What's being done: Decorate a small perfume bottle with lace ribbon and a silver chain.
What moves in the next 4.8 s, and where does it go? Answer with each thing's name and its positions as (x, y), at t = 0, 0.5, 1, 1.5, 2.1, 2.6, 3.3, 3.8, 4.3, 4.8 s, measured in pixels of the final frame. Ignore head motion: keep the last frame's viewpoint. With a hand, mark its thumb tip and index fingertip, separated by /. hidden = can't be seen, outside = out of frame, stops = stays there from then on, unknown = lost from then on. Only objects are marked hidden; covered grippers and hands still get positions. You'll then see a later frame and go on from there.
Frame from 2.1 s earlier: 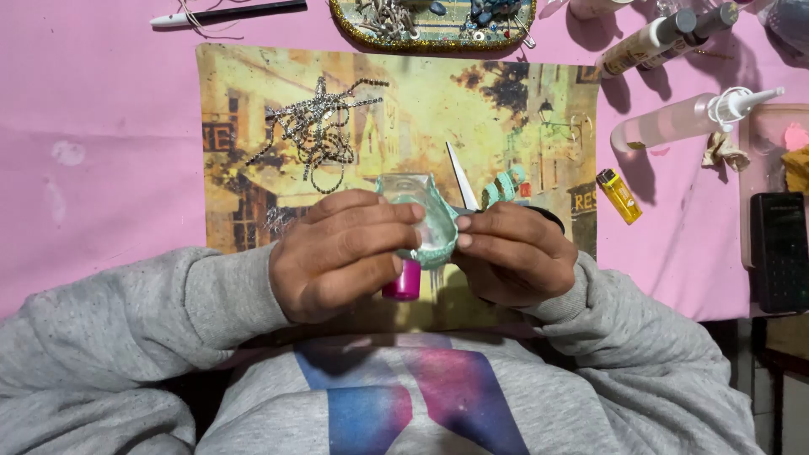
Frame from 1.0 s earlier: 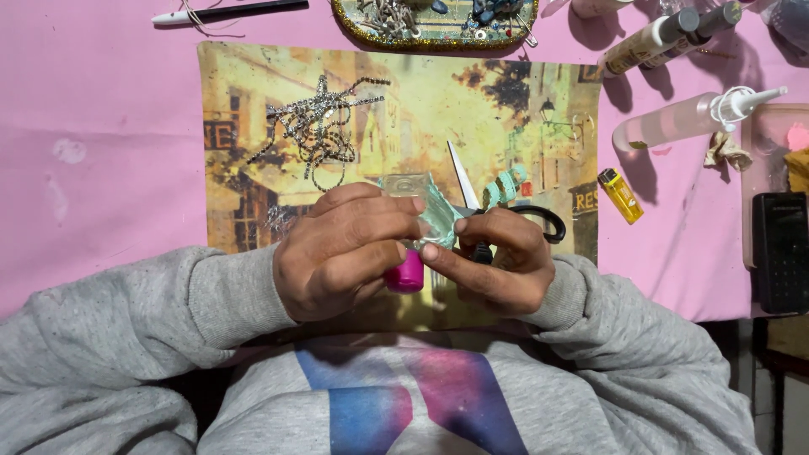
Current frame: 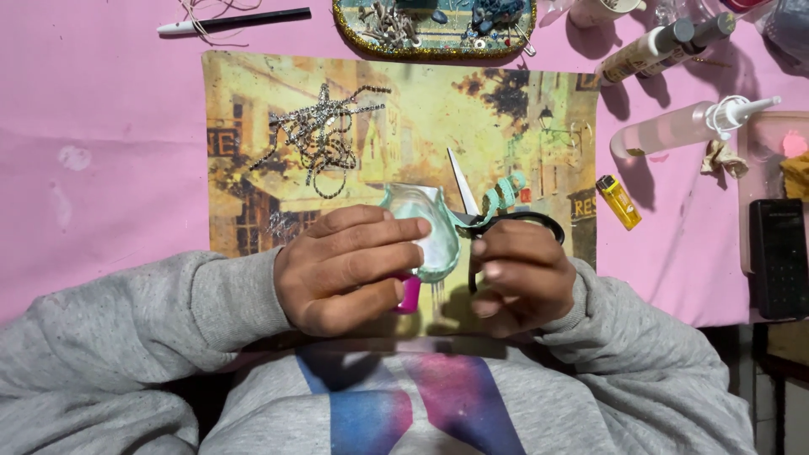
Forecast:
small glass perfume bottle with magenta cap: (417, 240) (425, 253) (425, 243) (428, 249) (420, 208) (424, 227) (437, 226) (424, 217) (423, 218) (418, 211)
left hand: (409, 310)/(388, 284) (409, 294)/(378, 299) (401, 287)/(382, 302) (406, 289)/(394, 317) (416, 278)/(402, 233) (407, 265)/(382, 211) (408, 264)/(391, 221) (402, 241)/(372, 170) (393, 237)/(390, 137) (389, 233)/(397, 130)
right hand: (474, 302)/(492, 267) (507, 293)/(519, 228) (509, 300)/(520, 232) (515, 292)/(519, 227) (537, 173)/(526, 197) (503, 212)/(495, 210) (467, 257)/(487, 231) (651, 273)/(634, 308) (611, 344)/(598, 345) (494, 335)/(490, 327)

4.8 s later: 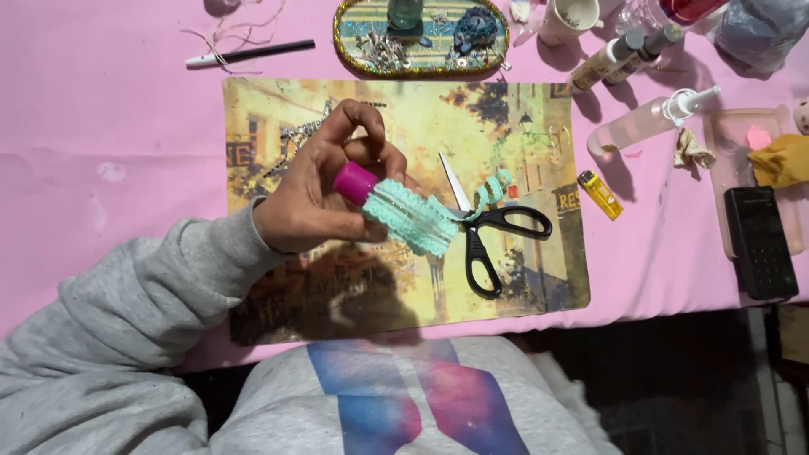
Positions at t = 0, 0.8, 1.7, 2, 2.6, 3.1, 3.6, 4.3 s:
small glass perfume bottle with magenta cap: (402, 211) (398, 178) (399, 196) (400, 191) (399, 200) (405, 251) (410, 260) (407, 247)
mint green lace ribbon: (488, 192) (437, 229) (452, 232) (461, 203) (467, 196) (440, 169) (433, 188) (440, 218)
left hand: (376, 233)/(378, 138) (387, 204)/(358, 123) (393, 219)/(367, 150) (392, 216)/(364, 149) (393, 223)/(375, 158) (404, 264)/(425, 190) (399, 287)/(424, 232) (396, 271)/(425, 221)
right hand: (510, 358)/(506, 350) (433, 218)/(458, 207) (463, 238)/(464, 209) (472, 203)/(475, 192) (483, 187)/(479, 160) (471, 191)/(473, 174) (460, 192)/(455, 190) (448, 203)/(436, 201)

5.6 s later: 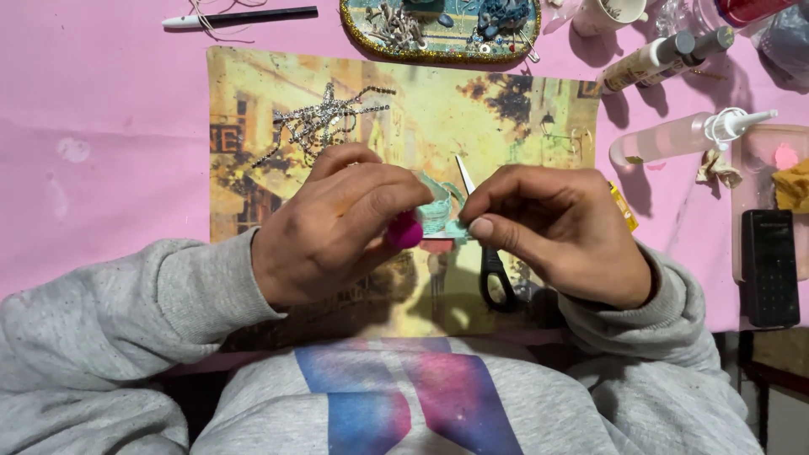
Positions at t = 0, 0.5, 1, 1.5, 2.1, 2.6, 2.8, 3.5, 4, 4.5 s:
left hand: (417, 237)/(427, 196) (422, 245)/(432, 209) (421, 247)/(430, 210) (422, 244)/(432, 209) (402, 257)/(420, 238) (408, 254)/(431, 239) (408, 254)/(424, 238) (410, 248)/(415, 243) (410, 253)/(418, 253) (410, 258)/(404, 236)
right hand: (480, 228)/(473, 215) (459, 232)/(475, 189) (452, 227)/(473, 189) (442, 224)/(468, 187) (471, 232)/(486, 199) (468, 233)/(487, 199) (464, 231)/(484, 200) (483, 225)/(493, 194) (467, 224)/(482, 193) (528, 306)/(482, 214)

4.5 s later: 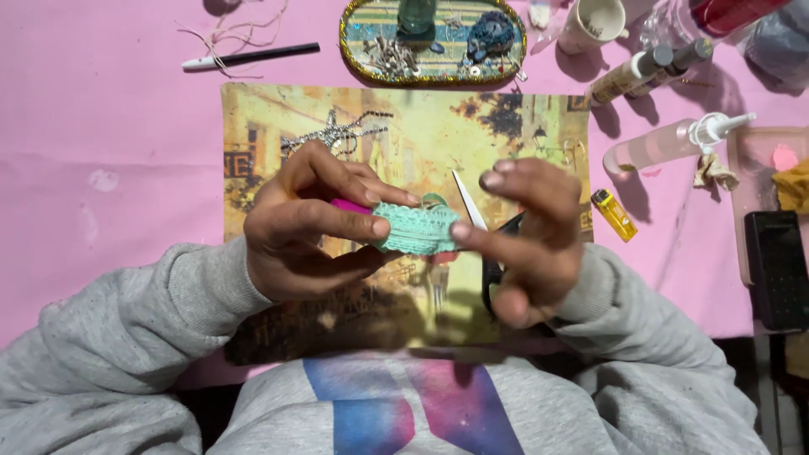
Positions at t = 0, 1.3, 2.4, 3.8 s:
small glass perfume bottle with magenta cap: (404, 225) (408, 244) (394, 220) (392, 241)
mint green lace ribbon: (427, 220) (418, 227) (410, 203) (428, 234)
left hand: (394, 260)/(383, 238) (390, 269)/(391, 239) (367, 239)/(357, 197) (375, 284)/(360, 294)
right hand: (504, 299)/(461, 217) (503, 337)/(419, 234) (547, 330)/(457, 221) (462, 231)/(469, 175)

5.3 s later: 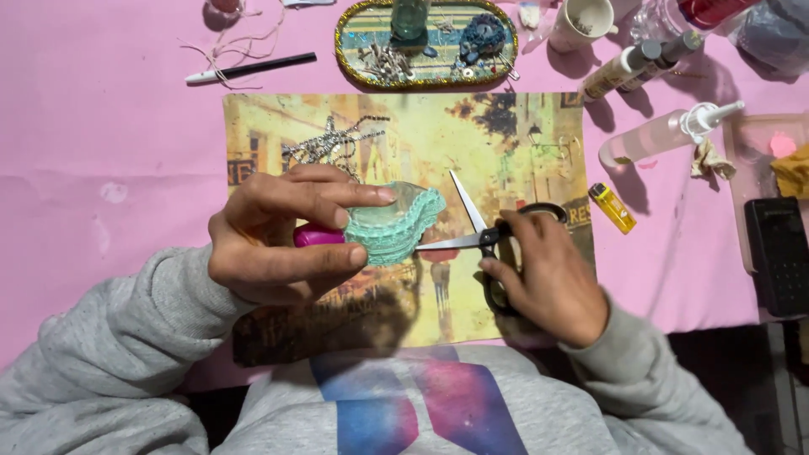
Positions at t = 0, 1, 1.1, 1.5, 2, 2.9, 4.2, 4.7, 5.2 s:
small glass perfume bottle with magenta cap: (379, 225) (389, 221) (388, 219) (389, 213) (381, 195) (399, 237) stops
mint green lace ribbon: (412, 219) (421, 217) (419, 214) (420, 206) (410, 185) (431, 230) stops
black-handled scissors: (488, 238) (510, 255) (513, 243) (473, 285) (468, 298) (455, 244) (451, 240) (449, 245) (450, 247)
left hand: (369, 263)/(361, 262) (378, 259)/(373, 253) (380, 255)/(372, 250) (382, 249)/(375, 244) (375, 232)/(367, 224) (392, 278)/(389, 272) (389, 276)/(386, 273) stops
right hand: (487, 261)/(503, 215) (542, 298)/(536, 255) (540, 297)/(531, 251) (515, 355)/(447, 293) (499, 381)/(450, 298) (420, 326)/(449, 224) (405, 305)/(453, 221) (415, 276)/(442, 234) (408, 299)/(441, 238)

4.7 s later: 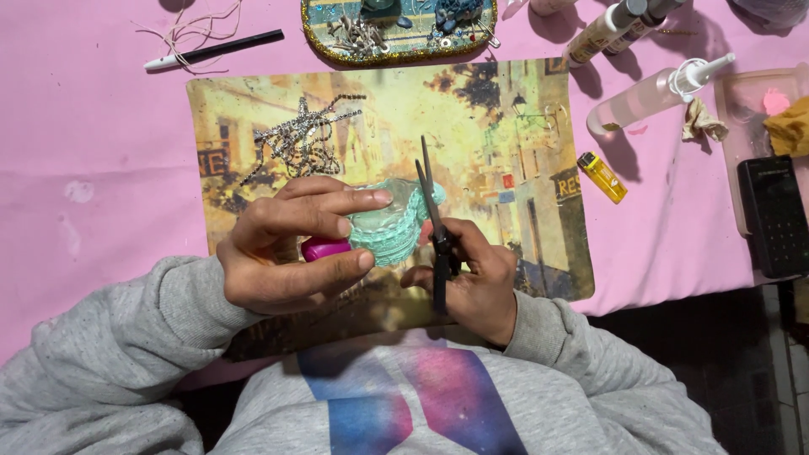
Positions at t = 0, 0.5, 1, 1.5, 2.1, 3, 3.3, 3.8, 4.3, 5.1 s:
small glass perfume bottle with magenta cap: (378, 225) (380, 229) (379, 227) (387, 231) (383, 230) (386, 233) (386, 233) (382, 231) (379, 218) (394, 228)
black-handled scissors: (439, 234) (439, 235) (440, 237) (444, 238) (448, 245) (448, 247) (448, 242) (462, 238) (442, 243) (444, 239)
left hand: (370, 269)/(364, 265) (369, 273)/(367, 271) (368, 270)/(366, 268) (372, 278)/(372, 273) (370, 277)/(369, 272) (369, 280)/(372, 276) (368, 282)/(371, 278) (367, 281)/(369, 274) (372, 262)/(368, 256) (368, 266)/(384, 267)
right hand: (406, 267)/(431, 223) (399, 291)/(431, 228) (404, 284)/(428, 239) (406, 297)/(432, 238) (415, 298)/(435, 249) (430, 311)/(426, 251) (436, 312)/(431, 261) (468, 311)/(436, 265) (414, 302)/(424, 238) (418, 295)/(432, 246)

